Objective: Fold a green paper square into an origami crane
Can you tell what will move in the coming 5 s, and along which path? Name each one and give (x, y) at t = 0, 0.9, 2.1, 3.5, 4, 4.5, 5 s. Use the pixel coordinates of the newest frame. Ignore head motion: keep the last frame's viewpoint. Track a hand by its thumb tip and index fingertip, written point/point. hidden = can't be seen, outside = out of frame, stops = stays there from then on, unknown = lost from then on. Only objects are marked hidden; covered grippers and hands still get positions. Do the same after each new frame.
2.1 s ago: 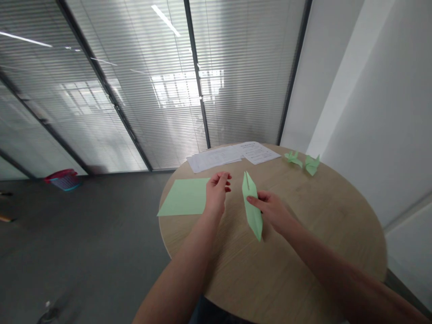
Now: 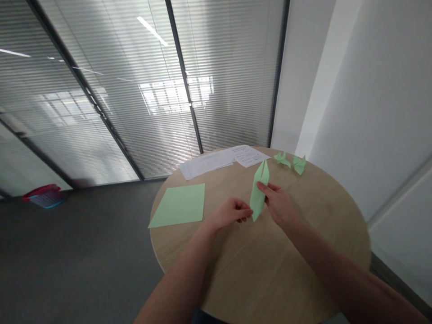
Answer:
partly folded green origami paper: (259, 190) (241, 199) (235, 201) (243, 196) stops
left hand: (254, 210)/(251, 214) (245, 194)/(243, 197) (231, 187)/(227, 183) (242, 193)/(242, 195) (241, 191)/(235, 187) (246, 195)/(243, 203) (243, 191)/(243, 202)
right hand: (256, 184)/(255, 189) (243, 199)/(242, 205) (241, 205)/(235, 196) (245, 198)/(246, 201) (244, 196)/(246, 193) (245, 195)/(244, 196) (248, 188)/(245, 195)

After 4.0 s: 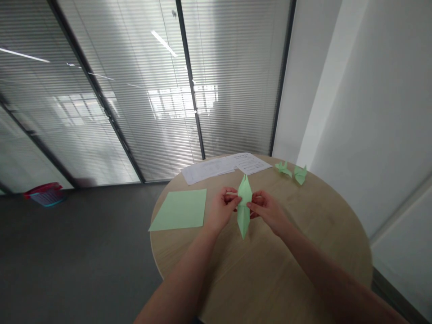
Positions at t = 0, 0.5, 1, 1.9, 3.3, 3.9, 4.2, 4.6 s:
partly folded green origami paper: (244, 205) (247, 206) (247, 205) (246, 206) (246, 193) (245, 190) (247, 191) (248, 192)
left hand: (243, 198)/(238, 194) (248, 202)/(244, 210) (245, 198)/(245, 209) (243, 198)/(242, 209) (244, 198)/(245, 200) (244, 198)/(241, 201) (245, 200)/(241, 201) (247, 201)/(246, 195)
right hand: (246, 203)/(248, 200) (247, 202)/(246, 203) (250, 195)/(247, 202) (246, 201)/(247, 210) (248, 200)/(244, 200) (248, 200)/(248, 200) (248, 201)/(251, 200) (248, 202)/(249, 191)

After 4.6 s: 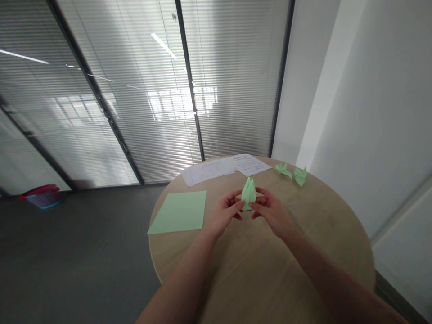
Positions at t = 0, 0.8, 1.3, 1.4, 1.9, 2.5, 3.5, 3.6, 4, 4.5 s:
left hand: (247, 203)/(246, 197) (246, 204)/(246, 211) (247, 203)/(245, 212) (247, 202)/(243, 212) (245, 201)/(242, 210) (247, 201)/(246, 205) (244, 203)/(248, 205) (244, 203)/(247, 205) (242, 204)/(247, 202) (244, 204)/(238, 203)
right hand: (249, 204)/(249, 193) (249, 201)/(248, 205) (247, 205)/(246, 206) (247, 204)/(246, 206) (246, 206)/(245, 202) (248, 203)/(253, 198) (246, 206)/(246, 205) stops

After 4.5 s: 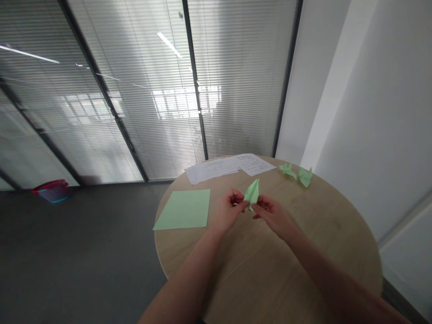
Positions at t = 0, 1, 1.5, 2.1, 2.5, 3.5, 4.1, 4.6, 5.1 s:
left hand: (249, 203)/(242, 202) (254, 203)/(250, 205) (248, 197)/(243, 189) (247, 200)/(242, 186) (246, 200)/(249, 192) (248, 204)/(252, 201) (250, 204)/(252, 204) (250, 205)/(243, 196) (253, 206)/(251, 210)

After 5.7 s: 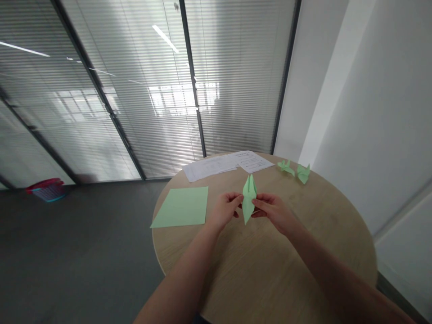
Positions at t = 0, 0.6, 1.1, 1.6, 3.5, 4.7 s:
left hand: (245, 196)/(247, 202) (244, 202)/(252, 200) (246, 199)/(249, 197) (246, 198)/(244, 183) (245, 201)/(248, 200) (250, 199)/(251, 202)
right hand: (251, 200)/(247, 201) (250, 203)/(247, 202) (250, 203)/(254, 198) (250, 200)/(254, 188) (254, 199)/(251, 200) (251, 198)/(248, 203)

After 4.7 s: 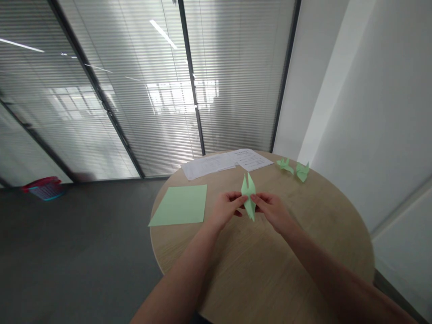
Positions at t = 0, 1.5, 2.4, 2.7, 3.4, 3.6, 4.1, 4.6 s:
partly folded green origami paper: (249, 197) (247, 201) (245, 210) (245, 212) (246, 213) (247, 215) (245, 218) (247, 214)
left hand: (249, 198)/(249, 201) (248, 200)/(248, 204) (242, 191)/(238, 199) (245, 193)/(240, 200) (238, 188)/(238, 192) (253, 207)/(250, 209) (232, 183)/(232, 188) (245, 193)/(243, 198)
right hand: (249, 196)/(246, 202) (247, 201)/(245, 204) (244, 208)/(245, 213) (240, 211)/(240, 214) (241, 214)/(242, 219) (242, 214)/(243, 218) (242, 219)/(244, 224) (243, 214)/(245, 218)

